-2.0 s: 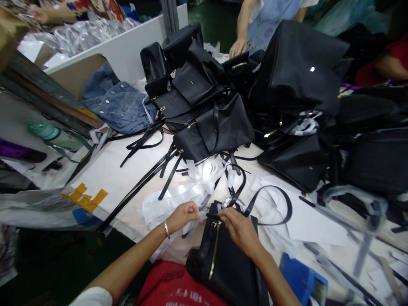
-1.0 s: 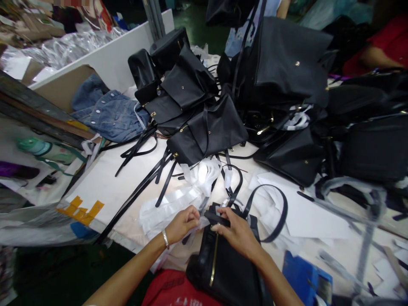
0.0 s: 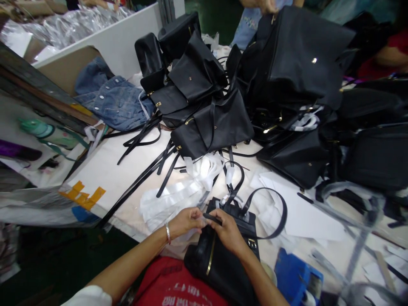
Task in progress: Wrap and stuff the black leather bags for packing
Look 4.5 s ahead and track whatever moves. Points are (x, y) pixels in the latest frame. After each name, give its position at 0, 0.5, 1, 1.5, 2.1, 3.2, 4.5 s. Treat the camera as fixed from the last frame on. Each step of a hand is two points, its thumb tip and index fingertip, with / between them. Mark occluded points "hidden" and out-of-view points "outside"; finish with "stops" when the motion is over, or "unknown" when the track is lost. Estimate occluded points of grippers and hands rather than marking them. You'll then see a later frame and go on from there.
black leather handbag with gold zipper: (226, 257) (225, 255) (227, 257) (228, 256) (228, 256) (230, 252) (230, 278)
clear plastic handle sleeve: (198, 222) (196, 221) (196, 218) (197, 218) (200, 219) (205, 218) (212, 228)
left hand: (206, 226)/(203, 222) (203, 221)/(201, 222) (199, 219)/(197, 222) (199, 218)/(197, 222) (202, 216)/(201, 223) (209, 215)/(207, 220) (211, 226)/(212, 228)
right hand: (209, 220)/(209, 223) (205, 224)/(210, 223) (218, 220)/(222, 222) (219, 216)/(223, 221) (215, 219)/(217, 223) (214, 213)/(214, 216) (219, 230)/(218, 226)

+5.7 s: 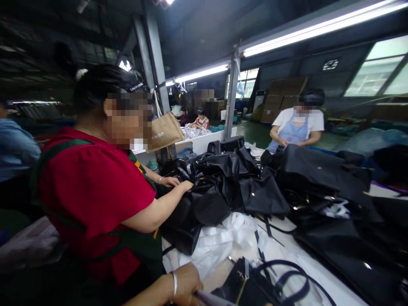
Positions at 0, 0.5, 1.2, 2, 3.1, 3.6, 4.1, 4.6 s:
clear plastic handle sleeve: (209, 298) outside outside outside outside outside outside outside
left hand: outside/(196, 305) outside/(194, 295) outside unknown

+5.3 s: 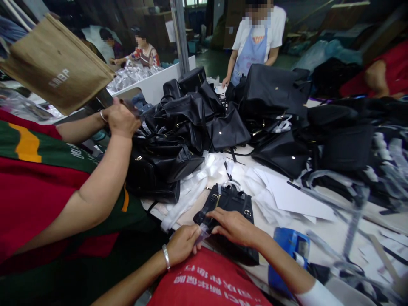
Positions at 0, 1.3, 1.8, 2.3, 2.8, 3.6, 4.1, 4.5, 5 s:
black leather handbag with gold zipper: (228, 219) (236, 214) (234, 217) (232, 216) (233, 214) (235, 208) (230, 214) (231, 213) (229, 220)
clear plastic handle sleeve: (203, 233) (224, 188) (228, 184) (232, 180) (215, 191) (223, 174) (237, 167) (244, 166) (254, 162)
left hand: (201, 227)/(202, 245) (227, 188)/(223, 198) (228, 187)/(224, 195) (231, 187)/(229, 194) (237, 180)/(237, 183) (227, 178)/(225, 184) (236, 166)/(234, 168) (222, 196)/(216, 187) (216, 199)/(212, 195)
right hand: (215, 228)/(211, 221) (230, 190)/(227, 190) (230, 188)/(227, 188) (231, 190)/(225, 180) (221, 193)/(219, 193) (234, 178)/(229, 180) (237, 184)/(238, 184) (245, 181)/(247, 177) (250, 216)/(249, 213)

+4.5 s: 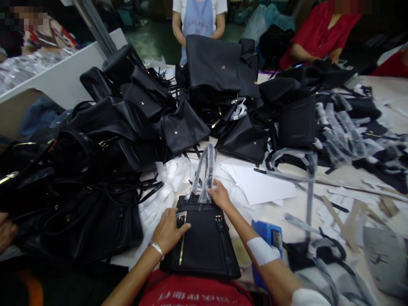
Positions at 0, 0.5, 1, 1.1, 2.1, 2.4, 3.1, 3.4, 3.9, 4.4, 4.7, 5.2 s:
black leather handbag with gold zipper: (201, 240) (200, 250) (201, 264) (203, 265) (181, 293) (184, 293) (180, 280) (183, 276) (182, 279) (184, 284) (178, 293) (174, 292)
clear plastic handle sleeve: (208, 170) (219, 161) stops
small white wrapping paper: hidden hidden (239, 204) (239, 205) (174, 253) (172, 244) (168, 254) (161, 251) (160, 253) (163, 255) (156, 265) (158, 258)
left hand: (186, 223)/(179, 211) (178, 232)/(175, 225) (179, 242)/(182, 238) (179, 239)/(183, 230) (155, 241)/(167, 235) (160, 241)/(170, 235) (158, 241)/(163, 225) (152, 239)/(157, 216) (149, 241)/(162, 229) (152, 242)/(164, 230) (149, 246)/(162, 238) (157, 248)/(168, 236)
right hand: (211, 189)/(213, 183) (222, 233)/(221, 226) (249, 202)/(247, 205) (252, 203)/(248, 205) (198, 254)/(188, 231) (187, 236)/(189, 209) (168, 246)/(169, 228) (164, 246)/(166, 228) (164, 243)/(164, 227) (165, 249)/(167, 234) (161, 258)/(163, 252) (163, 247)/(167, 237)

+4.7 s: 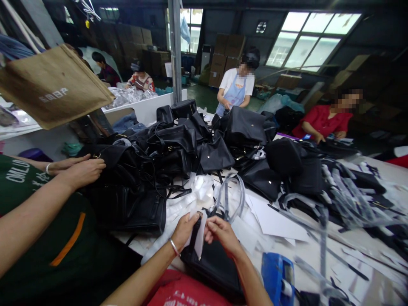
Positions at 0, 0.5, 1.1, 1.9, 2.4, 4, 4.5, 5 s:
black leather handbag with gold zipper: (215, 255) (211, 257) (214, 255) (231, 255) (231, 259) (226, 262) (225, 262) (224, 255)
small white wrapping paper: (201, 232) (201, 229) (204, 228) (213, 230) (221, 234) (211, 239) (211, 239) (210, 235)
left hand: (200, 215)/(203, 218) (206, 218)/(208, 217) (208, 220)/(205, 220) (215, 232)/(215, 231) (215, 244)/(221, 236) (219, 238)/(216, 239) (219, 237)/(215, 238) (217, 232)/(213, 236)
right hand: (208, 225)/(205, 226) (207, 221)/(206, 219) (210, 220)/(209, 221) (218, 223)/(217, 229) (225, 230)/(222, 235) outside outside unknown

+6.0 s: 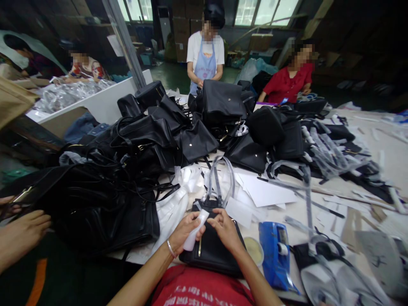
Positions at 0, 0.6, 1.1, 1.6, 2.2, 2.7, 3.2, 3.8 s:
black leather handbag with gold zipper: (214, 240) (215, 246) (214, 250) (220, 250) stops
left hand: (202, 220)/(204, 217) (193, 236)/(199, 226) (189, 238)/(188, 226) (189, 240)/(191, 231) (195, 237)/(196, 234) (199, 236)/(195, 233) (204, 240)/(197, 227) (204, 239)/(199, 228)
right hand: (209, 219)/(211, 214) (203, 225)/(203, 218) (195, 236)/(194, 235) (195, 235)/(196, 236) (198, 232)/(202, 233) (201, 231)/(201, 235) (201, 232)/(203, 236) (304, 278)/(306, 269)

